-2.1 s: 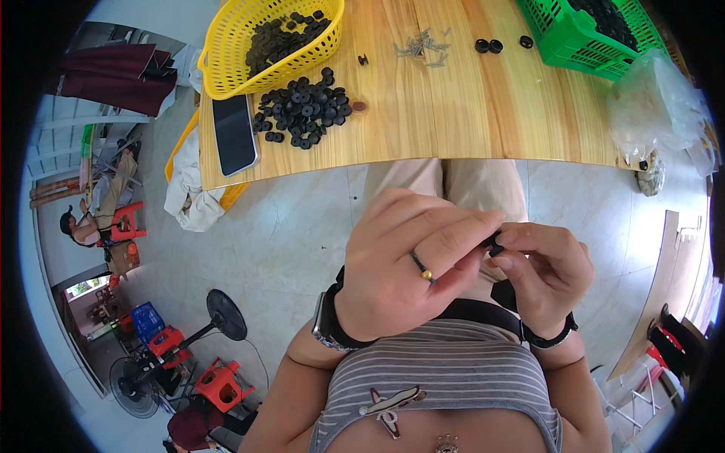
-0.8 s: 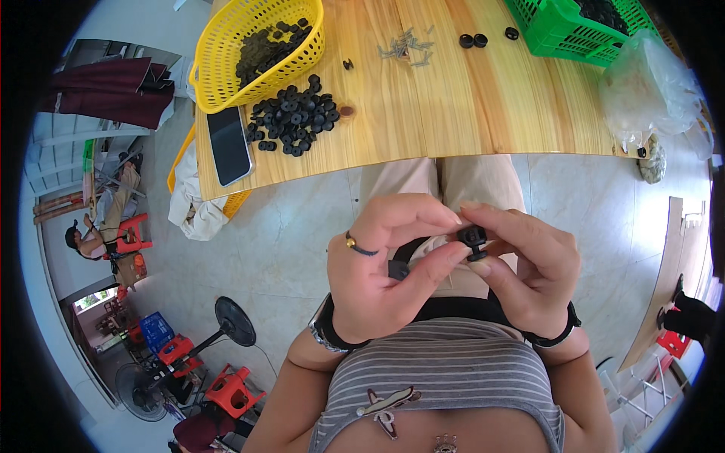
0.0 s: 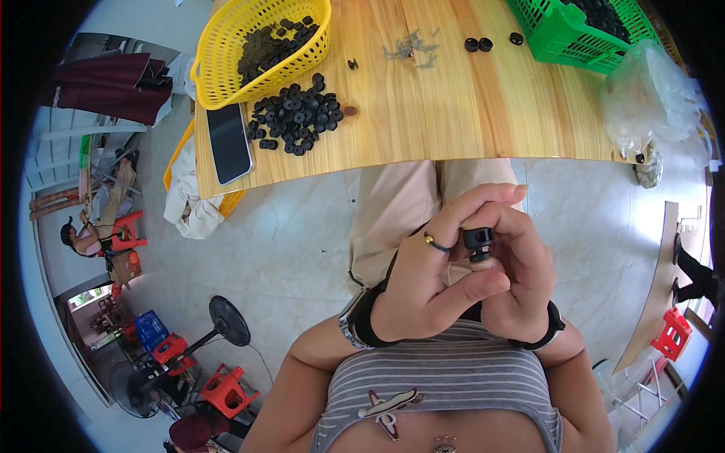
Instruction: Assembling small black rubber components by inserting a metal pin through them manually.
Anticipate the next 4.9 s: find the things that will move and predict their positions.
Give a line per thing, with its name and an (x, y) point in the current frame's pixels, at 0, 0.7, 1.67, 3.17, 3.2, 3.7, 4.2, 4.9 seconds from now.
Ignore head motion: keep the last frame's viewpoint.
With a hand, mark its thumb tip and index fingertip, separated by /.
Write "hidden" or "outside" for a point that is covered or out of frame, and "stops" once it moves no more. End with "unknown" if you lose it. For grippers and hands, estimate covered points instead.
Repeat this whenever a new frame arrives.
black rubber wheel assembly: (478, 243) (488, 257) hidden hidden hidden hidden hidden hidden
black rubber disc: (290, 148) (290, 148) (288, 148) (299, 159) (300, 159) (319, 171) (384, 175) (389, 180)
left hand: (505, 304)/(498, 184) (513, 285)/(498, 198) (314, 158)/(298, 149) (314, 165)/(302, 159) (314, 166)/(302, 160) (336, 175)/(324, 168) (412, 197)/(397, 172) (420, 201)/(404, 177)
right hand: (468, 257)/(467, 223) (466, 256)/(475, 234) (493, 116)/(482, 100) (441, 91)/(442, 83) (443, 91)/(444, 86) (417, 132)/(418, 122) (423, 167)/(422, 160) (430, 172)/(429, 165)

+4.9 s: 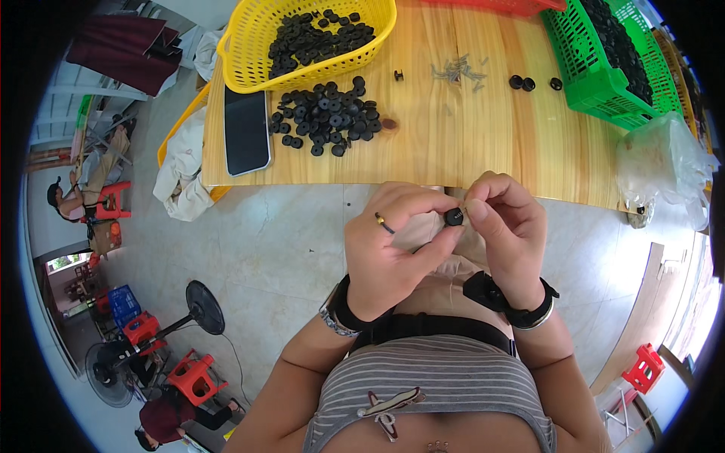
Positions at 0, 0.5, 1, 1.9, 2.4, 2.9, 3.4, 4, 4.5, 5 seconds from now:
black rubber disc: (453, 216) (449, 218) (450, 223) (456, 223) (449, 221) (473, 236) (488, 238) (491, 235) (489, 235) (488, 245)
black round cap: (556, 84) (556, 84) (556, 84) (556, 84) (553, 128) (523, 193) (503, 203) (506, 222) (505, 229) (501, 240)
small metal pin: (462, 208) (454, 212) (457, 216) (461, 222) (454, 218) (480, 237) (496, 237) (496, 229) hidden hidden
left hand: (452, 230)/(444, 205) (446, 229)/(442, 208) (450, 232)/(448, 212) (456, 233)/(453, 216) (445, 231)/(448, 211) (474, 252)/(471, 219) (481, 252)/(485, 225) (480, 245)/(479, 225) (483, 246)/(481, 229) (486, 261)/(468, 211)
right hand: (473, 206)/(470, 198) (469, 209)/(474, 205) (463, 220)/(465, 213) (547, 99)/(561, 74) (543, 130)/(548, 127) (540, 186)/(511, 184) (515, 200)/(485, 185) (521, 204)/(485, 219) (523, 216)/(486, 219) (515, 225)/(482, 226)

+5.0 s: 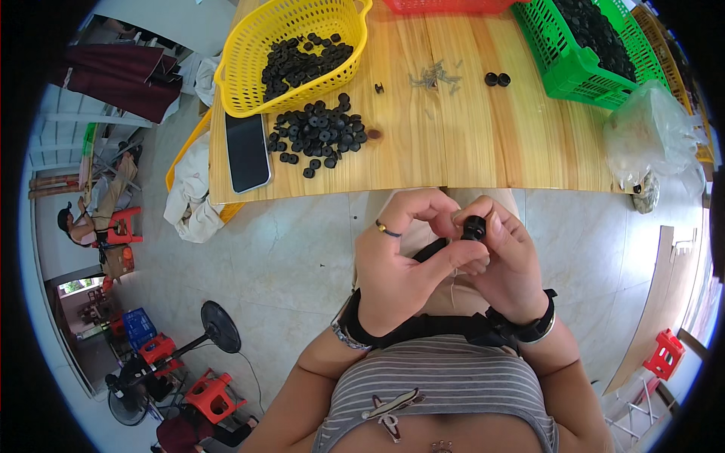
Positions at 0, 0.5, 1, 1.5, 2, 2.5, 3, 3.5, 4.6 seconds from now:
black rubber disc: (471, 237) (467, 236) (462, 242) (454, 242) (451, 250) (450, 247) hidden hidden hidden
black round cap: (475, 226) (471, 230) (466, 234) (456, 236) (451, 242) (451, 239) hidden hidden hidden
black rubber disc: (308, 172) (308, 172) (308, 172) (308, 172) (308, 172) (308, 172) (310, 174) (312, 176) (338, 199)
left hand: (472, 253)/(448, 206) (472, 244)/(470, 195) (463, 255)/(485, 219) (461, 251)/(475, 225) (461, 259)/(474, 234) (457, 262)/(474, 220) (330, 183)/(316, 173) (322, 178)/(311, 172) (350, 202)/(337, 190)
right hand: (495, 214)/(464, 219) (492, 226)/(460, 215) (485, 236)/(446, 218) (472, 237)/(441, 223) (473, 239)/(435, 229) (465, 235)/(437, 221) (641, 62)/(637, 47) (477, 137)/(469, 102) (431, 152)/(435, 147)

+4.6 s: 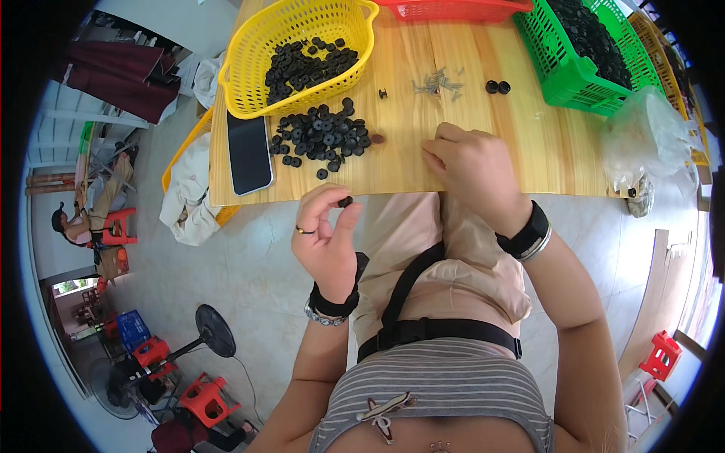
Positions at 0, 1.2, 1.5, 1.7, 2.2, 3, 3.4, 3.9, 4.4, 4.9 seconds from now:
black rubber disc: (344, 202) (440, 233) (437, 228) (436, 229) (416, 210) (423, 205) (443, 221) (441, 234) (445, 239) (444, 239)
black round cap: (504, 87) (504, 87) (504, 87) (504, 87) (504, 87) (460, 166) (452, 220) (458, 226) (460, 227) (455, 231)
small metal pin: hidden (445, 226) (439, 222) (434, 219) (424, 212) (431, 207) (438, 218) (448, 232) hidden hidden
left hand: (354, 205)/(341, 193) (434, 247)/(434, 219) (432, 240)/(430, 209) (434, 239)/(423, 196) (418, 224)/(407, 189) (425, 224)/(416, 200) (439, 233)/(432, 214) (440, 249)/(436, 225) (452, 248)/(446, 228) (448, 254)/(437, 228)
right hand: (433, 157)/(437, 152) (465, 230)/(462, 218) (461, 235)/(456, 218) (456, 233)/(451, 216) (510, 106)/(502, 85) (476, 178)/(478, 157) (468, 231)/(461, 212) (465, 239)/(457, 211) (470, 239)/(459, 211) (463, 240)/(453, 216)

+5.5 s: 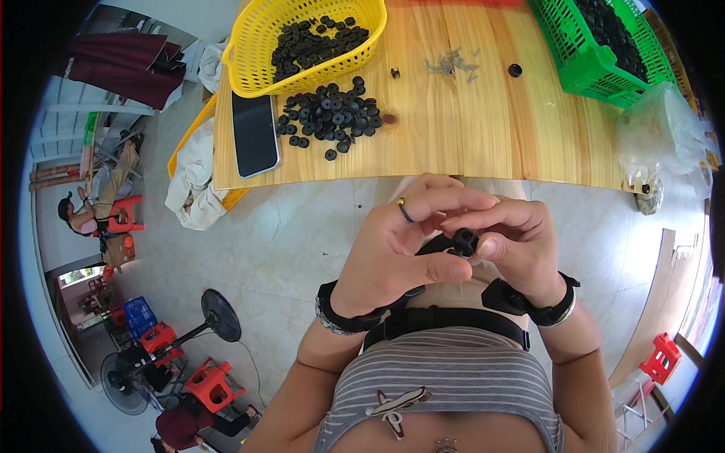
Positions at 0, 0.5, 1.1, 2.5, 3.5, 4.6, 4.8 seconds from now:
black rubber disc: (455, 250) (464, 254) (469, 248) (437, 417) (419, 427) hidden hidden
black round cap: (464, 241) (475, 244) (482, 248) (441, 428) (418, 434) (512, 241) (528, 162)
left hand: (472, 281)/(479, 192) (477, 281)/(497, 205) (476, 262)/(470, 242) (447, 425)/(444, 401) (428, 437)/(426, 406) (470, 263)/(462, 249) (360, 176)/(343, 167)
right hand: (472, 251)/(452, 218) (482, 259)/(466, 221) (477, 254)/(476, 218) (450, 425)/(435, 400) (452, 446)/(411, 415) (516, 249)/(515, 221) (626, 75)/(627, 56)

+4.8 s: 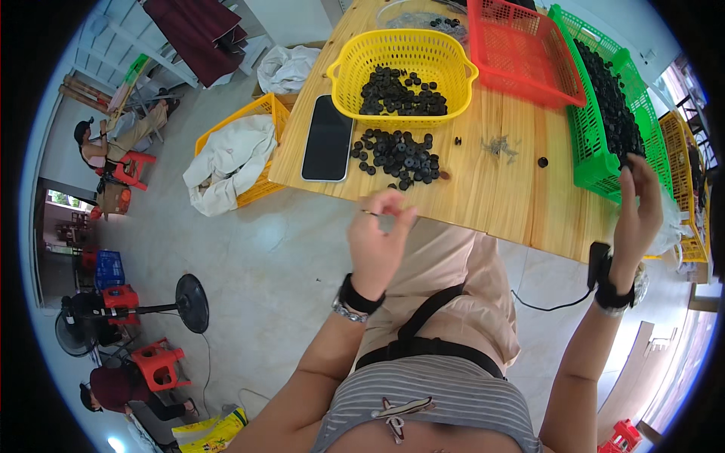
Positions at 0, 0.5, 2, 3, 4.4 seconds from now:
black round cap: (539, 228) (556, 151) (516, 108) hidden hidden
black rubber disc: (392, 187) (392, 191) (383, 195) (376, 203) (496, 286)
left hand: (411, 211)/(400, 200) (393, 198)/(388, 187) (387, 201)/(379, 191) (380, 209)/(372, 198) (483, 298)/(488, 274)
right hand: (622, 175)/(627, 161) (550, 196)/(557, 175) (517, 112)/(516, 105) (521, 140)/(521, 137) (503, 292)/(508, 276)

